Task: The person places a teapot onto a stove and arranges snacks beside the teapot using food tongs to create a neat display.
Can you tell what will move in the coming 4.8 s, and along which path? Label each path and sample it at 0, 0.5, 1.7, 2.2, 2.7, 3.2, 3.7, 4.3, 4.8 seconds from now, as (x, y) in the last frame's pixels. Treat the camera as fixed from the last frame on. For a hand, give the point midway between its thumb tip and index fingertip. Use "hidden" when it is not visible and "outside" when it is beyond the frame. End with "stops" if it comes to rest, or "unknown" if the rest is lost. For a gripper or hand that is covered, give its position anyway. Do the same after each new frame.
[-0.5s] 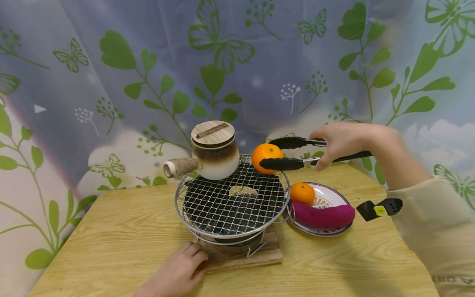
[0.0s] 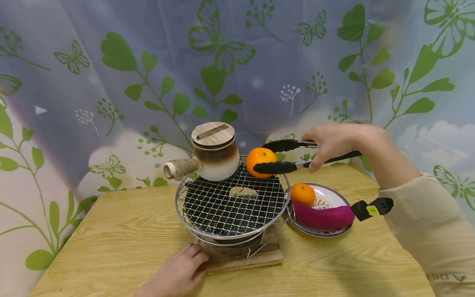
black and steel food tongs: (304, 165) (300, 165) (304, 165) (325, 163) (340, 168) (342, 182) (344, 200) (343, 203) (338, 205)
right hand: (300, 154) (297, 155) (301, 155) (322, 154) (335, 160) (335, 174) (338, 188) (337, 191) (333, 194)

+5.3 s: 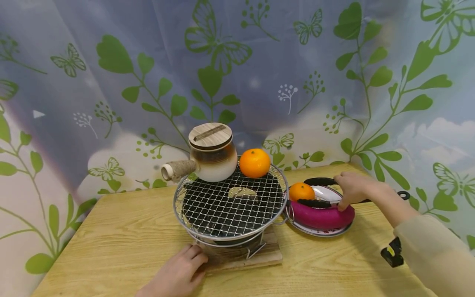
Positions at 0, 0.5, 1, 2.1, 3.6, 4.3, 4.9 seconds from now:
black and steel food tongs: (335, 204) (334, 203) (336, 203) (349, 191) (357, 186) (358, 179) (338, 186)
orange: (301, 194) (301, 194) (303, 194) (310, 178) (311, 174) (303, 165) (274, 180)
right hand: (330, 193) (330, 194) (330, 192) (341, 181) (347, 174) (346, 167) (322, 171)

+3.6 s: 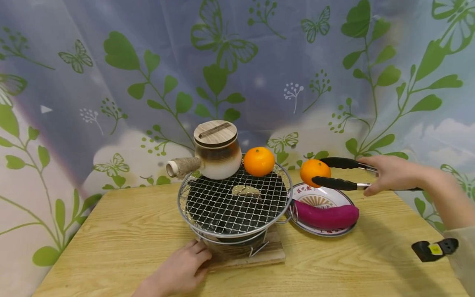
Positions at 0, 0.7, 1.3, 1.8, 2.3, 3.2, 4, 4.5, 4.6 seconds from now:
black and steel food tongs: (362, 186) (364, 179) (343, 186) (330, 184) (326, 185) (330, 187) (329, 192) stops
orange: (315, 173) (308, 164) (278, 179) (271, 184) stops
right hand: (352, 174) (352, 167) (328, 171) (316, 170) (314, 172) (318, 172) (317, 178) stops

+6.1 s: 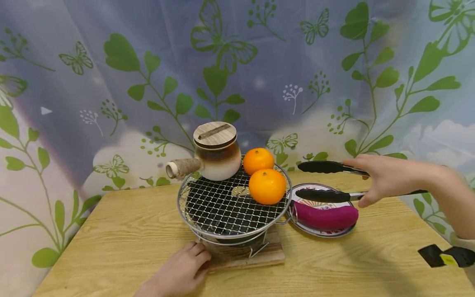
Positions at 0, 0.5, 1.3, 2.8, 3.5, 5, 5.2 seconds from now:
black and steel food tongs: (355, 196) (362, 200) (355, 218) (351, 227) (351, 227) (365, 221) (366, 221)
right hand: (342, 180) (350, 186) (346, 205) (347, 218) (347, 216) (356, 207) (355, 207)

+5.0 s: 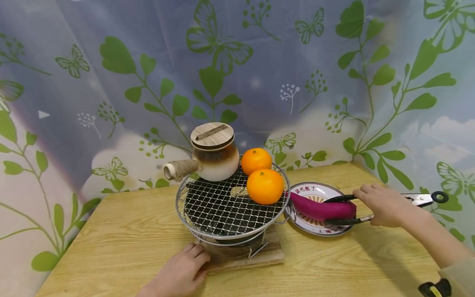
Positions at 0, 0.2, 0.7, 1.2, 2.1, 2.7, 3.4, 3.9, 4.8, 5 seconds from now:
black and steel food tongs: (364, 219) (365, 219) (374, 208) (375, 196) (372, 181) (370, 188) (335, 205) (305, 215) (285, 217) (282, 220)
purple sweet potato: (321, 210) (320, 208) (321, 192) (320, 174) (307, 158) (289, 164) (250, 191) (224, 209) (218, 208) (219, 207)
right hand: (354, 205) (354, 205) (363, 196) (366, 183) (363, 168) (357, 173) (322, 188) (294, 197) (281, 201) (280, 203)

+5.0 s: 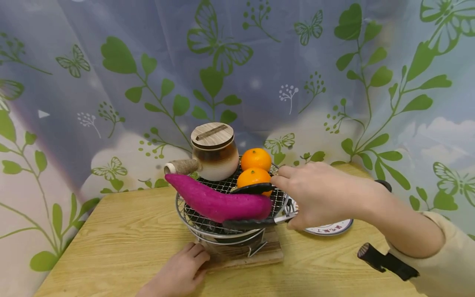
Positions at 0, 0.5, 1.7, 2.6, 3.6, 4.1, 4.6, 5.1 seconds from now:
black and steel food tongs: (281, 219) (280, 218) (278, 211) (274, 215) (300, 212) (325, 202) (344, 181) (349, 188)
right hand: (279, 202) (278, 201) (275, 196) (275, 200) (296, 191) (314, 182) (336, 167) (346, 175)

